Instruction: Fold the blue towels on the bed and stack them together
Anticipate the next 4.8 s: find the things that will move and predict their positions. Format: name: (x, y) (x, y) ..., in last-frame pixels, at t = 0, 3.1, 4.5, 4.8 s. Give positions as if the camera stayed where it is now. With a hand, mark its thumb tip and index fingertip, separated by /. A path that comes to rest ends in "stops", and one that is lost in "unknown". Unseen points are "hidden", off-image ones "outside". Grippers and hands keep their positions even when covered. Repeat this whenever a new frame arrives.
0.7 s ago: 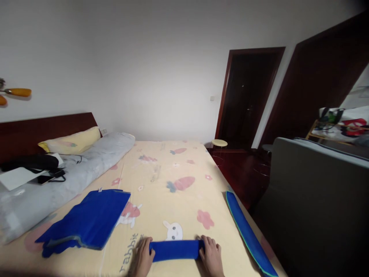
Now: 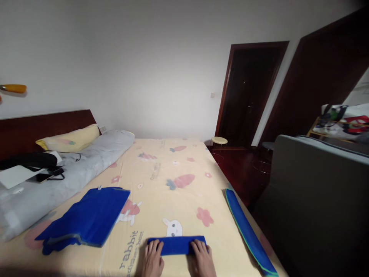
blue towel: (176, 245) (239, 229) (246, 230) (246, 230)
left hand: (158, 259)/(162, 243) outside/(178, 264) (100, 228)/(98, 232) (104, 202)/(104, 203)
right hand: (197, 260)/(189, 243) (250, 257)/(241, 244) (248, 260)/(241, 248) (246, 259)/(241, 247)

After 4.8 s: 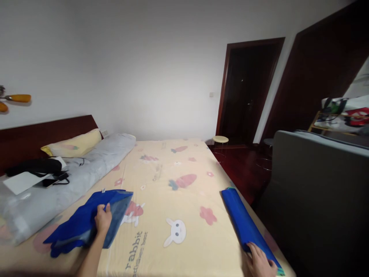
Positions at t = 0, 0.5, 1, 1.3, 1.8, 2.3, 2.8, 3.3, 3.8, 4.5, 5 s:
blue towel: (88, 218) (161, 236) (163, 236) (163, 237) (166, 242) (185, 253) (183, 240) (179, 223) (175, 223) (180, 223) (176, 183)
left hand: (108, 205)/(107, 206) (189, 230)/(185, 235) (188, 253)/(187, 246) (187, 250)/(188, 247) (175, 238)/(174, 241) (175, 249)/(174, 235) (145, 225)/(148, 221) (121, 216)/(122, 211) (107, 207)/(109, 207) (121, 195)/(119, 196) (120, 190)/(120, 189)
right hand: (251, 256)/(245, 244) (179, 250)/(177, 241) (186, 247)/(188, 255) (188, 248)/(188, 258) (197, 242)/(198, 251) (202, 230)/(203, 235) (218, 233)/(205, 222) (236, 216)/(232, 211) (237, 208)/(238, 210) (233, 190)/(233, 192) (236, 181)/(237, 182)

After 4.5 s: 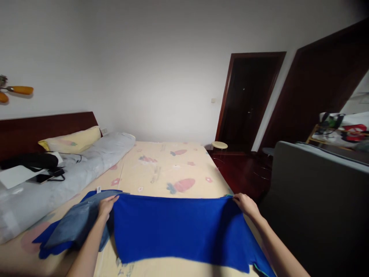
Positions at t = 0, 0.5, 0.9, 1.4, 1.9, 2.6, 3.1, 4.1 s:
blue towel: (179, 229) (177, 187) (173, 225) (173, 239) (171, 243) stops
left hand: (120, 195)/(117, 197) (119, 190)/(119, 189) (112, 236)/(111, 239) unknown
right hand: (234, 198)/(233, 200) (238, 189)/(237, 190) (240, 252)/(236, 249) (248, 273)/(245, 275) (246, 276)/outside (195, 251)/(193, 242) (242, 266)/(239, 261) (218, 248)/(216, 240)

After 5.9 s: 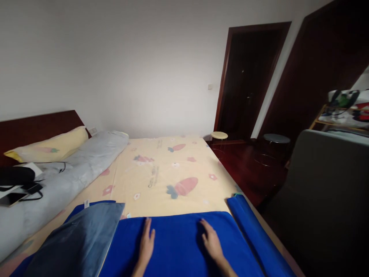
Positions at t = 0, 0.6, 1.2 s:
right hand: (203, 234)/(201, 222) (218, 220)/(222, 211) (218, 220)/(223, 211)

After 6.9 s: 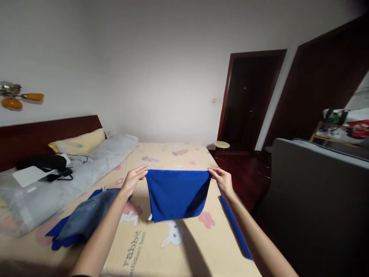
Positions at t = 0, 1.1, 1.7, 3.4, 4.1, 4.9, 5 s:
blue towel: (178, 194) (179, 193) (179, 194) (181, 232) stops
right hand: (209, 169)/(207, 169) (209, 168)/(210, 171) (206, 168)/(209, 172) (216, 273)/(217, 273) (184, 263)/(180, 246) (180, 255)/(178, 238) (183, 257)/(180, 241)

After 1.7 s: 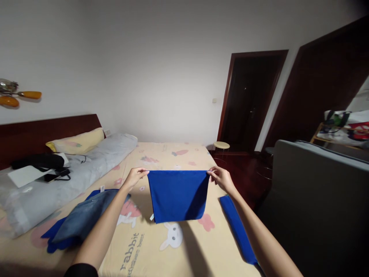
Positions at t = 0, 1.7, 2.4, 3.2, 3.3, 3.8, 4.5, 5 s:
blue towel: (178, 195) (180, 234) stops
right hand: (207, 170)/(209, 174) outside (183, 266)/(179, 249) (179, 258)/(176, 241) (182, 260)/(179, 243) (191, 258)/(193, 243) (203, 252)/(204, 237) (194, 239)/(197, 227)

